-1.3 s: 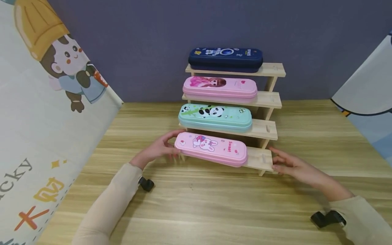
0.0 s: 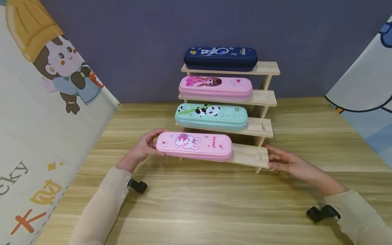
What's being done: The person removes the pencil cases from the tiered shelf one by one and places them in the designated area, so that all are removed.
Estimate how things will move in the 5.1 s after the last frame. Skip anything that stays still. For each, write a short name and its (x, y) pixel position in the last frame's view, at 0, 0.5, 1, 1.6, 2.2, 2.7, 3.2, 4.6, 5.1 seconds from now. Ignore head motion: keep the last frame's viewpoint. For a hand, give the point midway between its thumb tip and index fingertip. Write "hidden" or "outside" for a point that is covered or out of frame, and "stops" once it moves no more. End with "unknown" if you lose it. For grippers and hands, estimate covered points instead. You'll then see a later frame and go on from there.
pink bunny pencil case: (194, 145) (185, 136) (170, 127) (149, 118) (128, 111) (116, 109) (110, 110) (108, 121) (109, 122)
left hand: (167, 143) (155, 140) (141, 137) (124, 134) (109, 131) (102, 128) (99, 127) (100, 132) (101, 137)

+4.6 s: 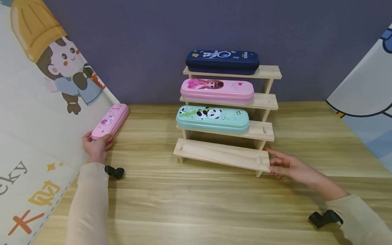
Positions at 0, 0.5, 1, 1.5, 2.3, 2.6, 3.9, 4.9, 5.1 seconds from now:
left hand: (102, 133) (103, 137) (101, 139) (90, 136) (145, 115) (161, 115) (186, 114) (182, 119) (179, 119)

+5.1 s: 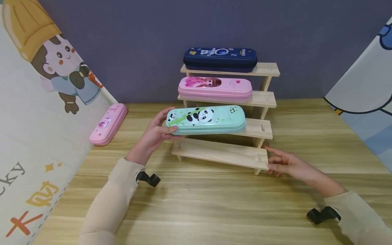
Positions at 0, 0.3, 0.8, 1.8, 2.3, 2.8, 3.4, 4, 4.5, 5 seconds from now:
mint green panda pencil case: (205, 119) (200, 118) (191, 116) (164, 114) (152, 113) (144, 114) (140, 117) (135, 122) (129, 124) (127, 125)
left hand: (177, 118) (170, 119) (160, 123) (140, 131) (132, 133) (128, 134) (126, 135) (123, 138) (119, 137) (117, 135)

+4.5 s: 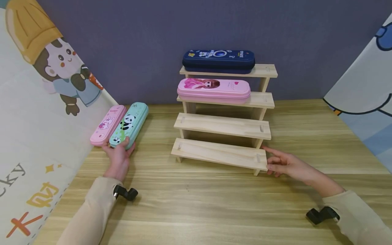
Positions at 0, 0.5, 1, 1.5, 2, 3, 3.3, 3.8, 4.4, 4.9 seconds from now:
left hand: (119, 138) (117, 136) (117, 135) (118, 136) (115, 136) (149, 99) (164, 91) (182, 83) (189, 81) (189, 85)

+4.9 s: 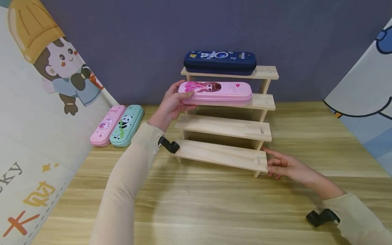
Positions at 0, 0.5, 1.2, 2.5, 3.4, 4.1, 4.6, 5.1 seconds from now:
pink princess pencil case: (215, 92) (207, 95) (183, 98) (143, 103) (143, 120) (143, 126) stops
left hand: (190, 85) (180, 93) (156, 102) (122, 115) (130, 129) (133, 138) (138, 139) (136, 139)

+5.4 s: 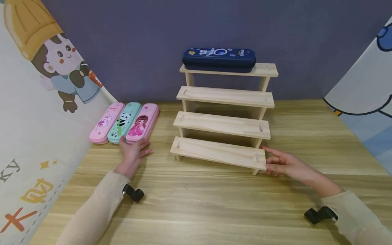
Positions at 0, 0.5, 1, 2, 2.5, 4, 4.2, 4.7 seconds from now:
navy astronaut pencil case: (219, 58) (219, 58) (219, 58) (219, 58) (227, 61) (219, 60) (213, 60) (203, 63)
left hand: (133, 139) (126, 130) (134, 104) (183, 51) (195, 51) (193, 67) (189, 70) (182, 76)

